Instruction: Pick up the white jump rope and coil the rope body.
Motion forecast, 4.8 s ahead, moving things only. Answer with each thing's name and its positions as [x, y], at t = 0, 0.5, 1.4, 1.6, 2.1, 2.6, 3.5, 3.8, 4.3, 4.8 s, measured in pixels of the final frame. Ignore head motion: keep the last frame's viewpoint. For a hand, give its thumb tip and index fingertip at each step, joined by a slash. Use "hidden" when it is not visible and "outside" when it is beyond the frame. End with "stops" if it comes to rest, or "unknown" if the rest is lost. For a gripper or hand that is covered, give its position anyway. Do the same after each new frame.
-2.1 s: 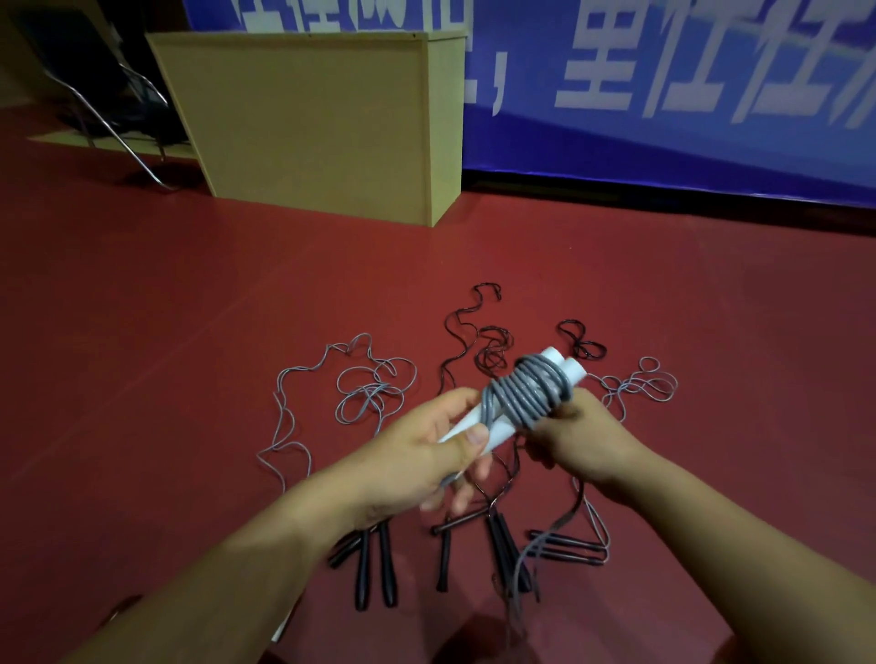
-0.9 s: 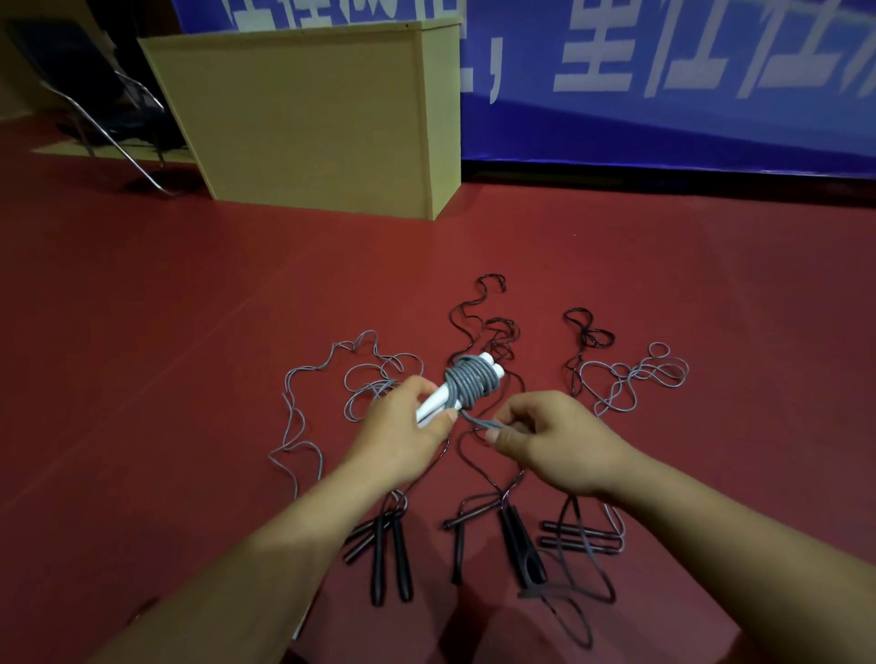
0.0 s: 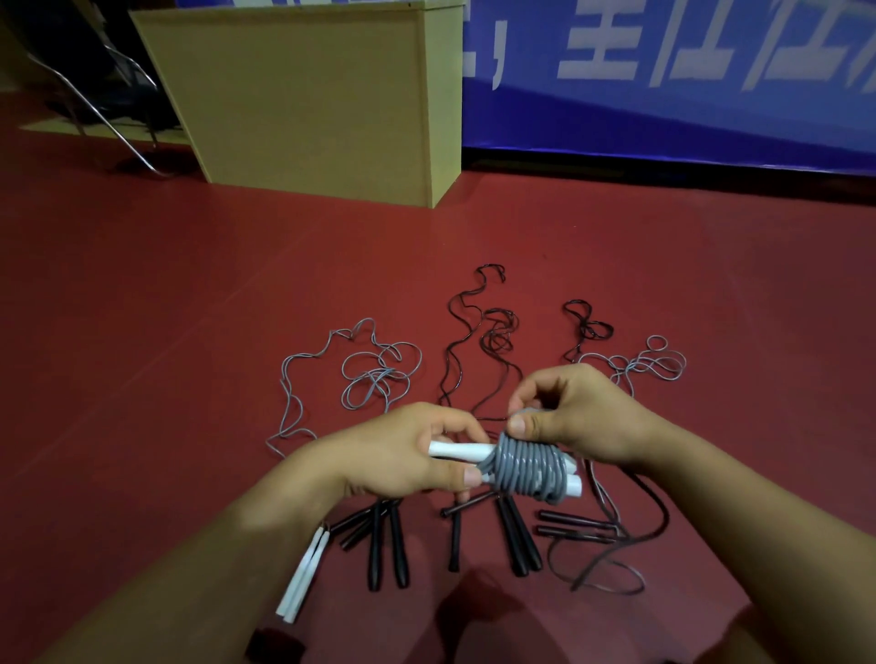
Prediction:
white-handled jump rope with gray cord: [520, 467] [536, 433] [468, 333] [471, 340] [434, 351] [454, 379] [532, 452] [563, 462] [476, 355] [444, 383]
left hand: [484, 479]/[490, 464] [491, 455]/[495, 441] [455, 380]/[455, 369] [451, 381]/[449, 373] [415, 381]/[408, 377] [428, 398]/[424, 392] [495, 453]/[501, 445] [510, 472]/[508, 471] [453, 385]/[443, 389] [424, 403]/[404, 412]
right hand: [503, 430]/[512, 424] [506, 435]/[519, 434] [489, 389]/[492, 404] [487, 399]/[490, 415] [470, 420]/[493, 440] [484, 394]/[510, 429] [518, 377]/[552, 406] [502, 405]/[517, 421] [465, 441]/[486, 453] [472, 417]/[484, 425]

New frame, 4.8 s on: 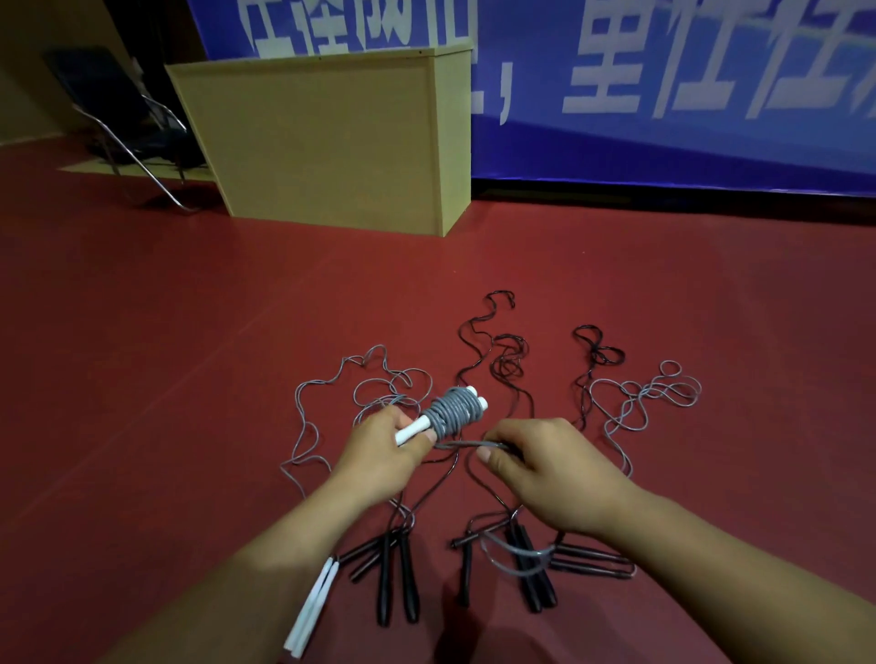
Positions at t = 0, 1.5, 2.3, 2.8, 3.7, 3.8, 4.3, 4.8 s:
white-handled jump rope with gray cord: [450, 412] [529, 553] [480, 398] [489, 399] [514, 450] [523, 471] [558, 512] [528, 408]
left hand: [431, 431]/[412, 441] [480, 515]/[475, 512] [446, 407]/[448, 422] [457, 411]/[445, 415] [479, 443]/[476, 439] [483, 455]/[482, 454] [503, 474]/[504, 481] [483, 425]/[491, 428]
right hand: [478, 447]/[490, 454] [507, 468]/[523, 479] [464, 466]/[490, 477] [474, 476]/[471, 477] [525, 427]/[548, 439] [533, 416]/[540, 422] [524, 432]/[536, 434] [516, 425]/[528, 448]

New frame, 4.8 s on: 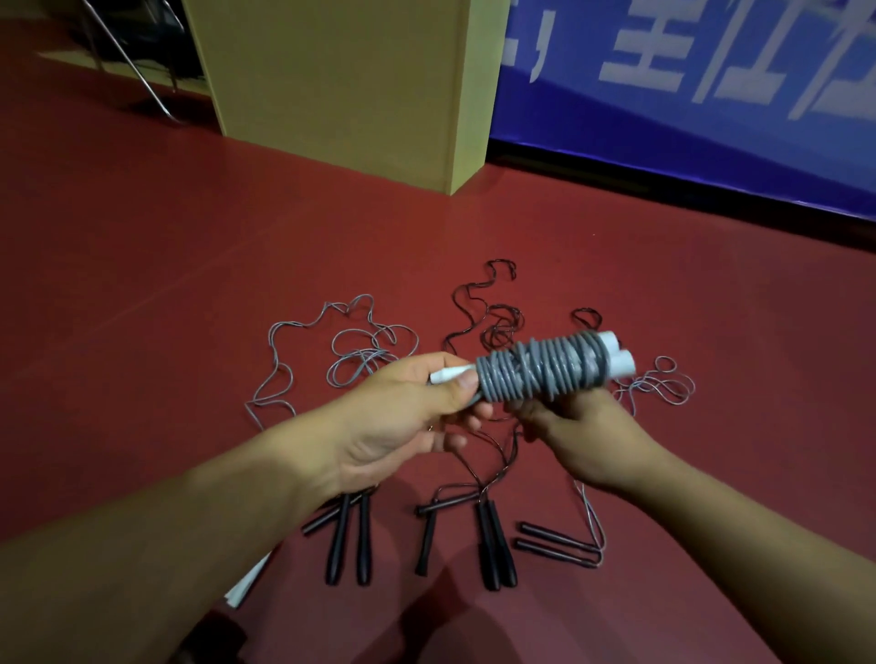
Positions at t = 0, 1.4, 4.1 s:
white-handled jump rope with gray cord: [538, 370] [480, 448] [457, 436]
left hand: [483, 380]/[491, 385] [466, 417]/[452, 417] [513, 338]/[508, 395]
right hand: [517, 389]/[527, 417] [499, 438]/[507, 462] [515, 343]/[505, 361]

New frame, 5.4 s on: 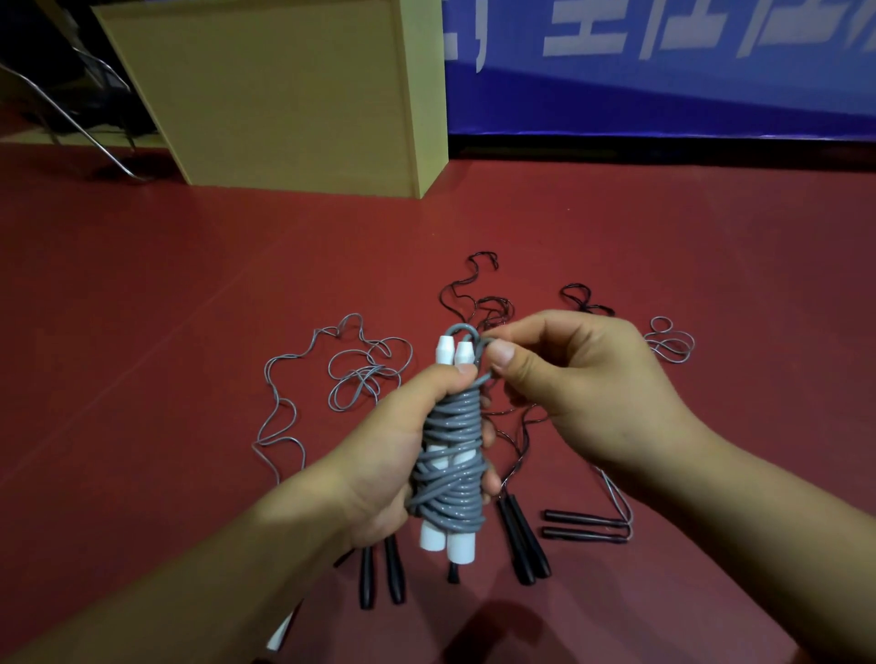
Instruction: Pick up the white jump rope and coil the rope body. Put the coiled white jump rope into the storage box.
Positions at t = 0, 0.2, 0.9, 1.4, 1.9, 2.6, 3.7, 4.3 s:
white-handled jump rope with gray cord: [452, 452] [452, 456] [450, 470] [460, 452] [430, 442] [419, 445] outside outside
left hand: [481, 376]/[486, 410] [486, 383]/[494, 420] [489, 398]/[505, 445] [497, 368]/[495, 385] [457, 356]/[458, 387] [453, 362]/[451, 400] [136, 630]/outside outside
right hand: [486, 349]/[483, 354] [488, 350]/[479, 352] [492, 367]/[491, 361] [487, 345]/[493, 361] [499, 325]/[472, 357] [475, 335]/[482, 365] [182, 635]/[171, 631] outside

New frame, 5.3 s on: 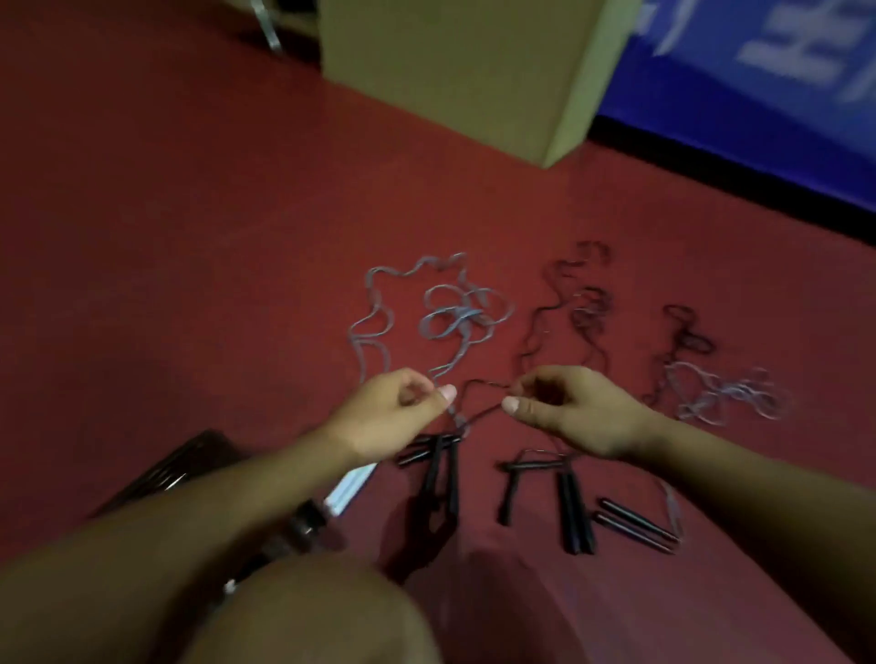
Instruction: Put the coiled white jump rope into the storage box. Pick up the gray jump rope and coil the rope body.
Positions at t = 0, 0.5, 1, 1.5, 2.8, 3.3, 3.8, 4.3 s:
gray jump rope with black handles: [635, 526] [635, 526] [640, 527] [650, 513] [787, 402] [695, 355] [601, 306] [573, 280]
left hand: [453, 390]/[437, 404] [687, 474]/[656, 477] [601, 484]/[593, 487] [622, 491]/[621, 499] [805, 396]/[831, 431] [722, 380]/[724, 389] [621, 319]/[627, 324] [564, 304]/[563, 294]
right hand: [503, 403]/[515, 408] [772, 499]/[780, 509] [660, 538]/[665, 515] [664, 534]/[668, 548] [826, 452]/[781, 488] [727, 389]/[693, 415] [681, 360]/[643, 413] [689, 451]/[709, 465]

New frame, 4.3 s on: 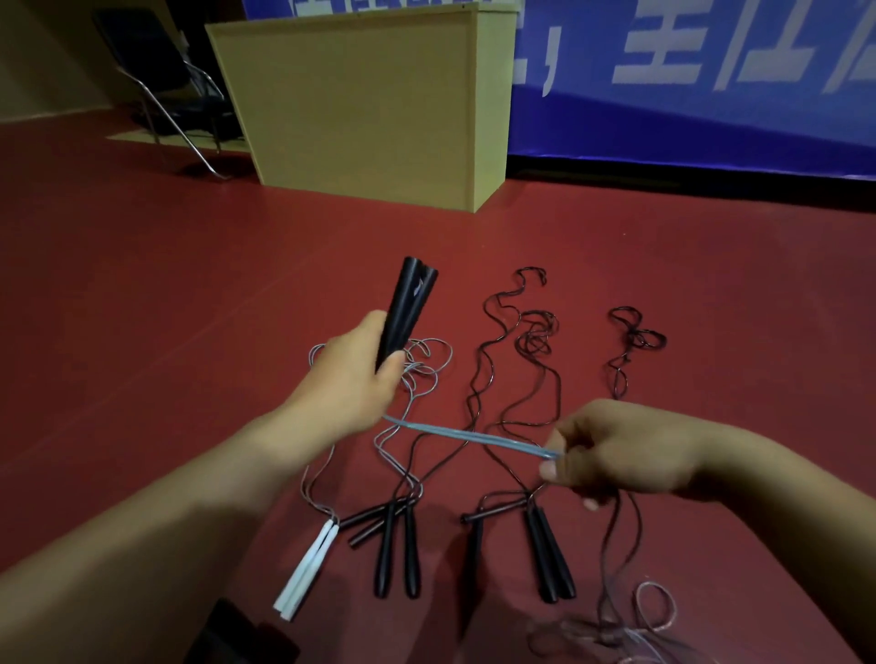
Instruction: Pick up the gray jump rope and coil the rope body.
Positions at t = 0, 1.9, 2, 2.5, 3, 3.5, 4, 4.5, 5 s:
gray jump rope with black handles: [400, 326] [534, 403] [506, 386] [474, 388] [448, 360] [454, 382] [545, 499] [568, 478] [507, 359]
left hand: [398, 351]/[395, 342] [534, 449]/[551, 438] [519, 417]/[533, 419] [491, 405]/[502, 395] [458, 374]/[467, 373] [457, 402]/[470, 380] [540, 529]/[552, 519] [571, 520]/[596, 496] [513, 382]/[505, 393]
right hand: [538, 472]/[562, 482] [538, 424]/[548, 457] [530, 423]/[551, 469] [531, 436]/[532, 450] [552, 409]/[565, 437] [521, 444]/[533, 461] [545, 423]/[563, 408] [559, 425]/[563, 419] [546, 398]/[545, 423]

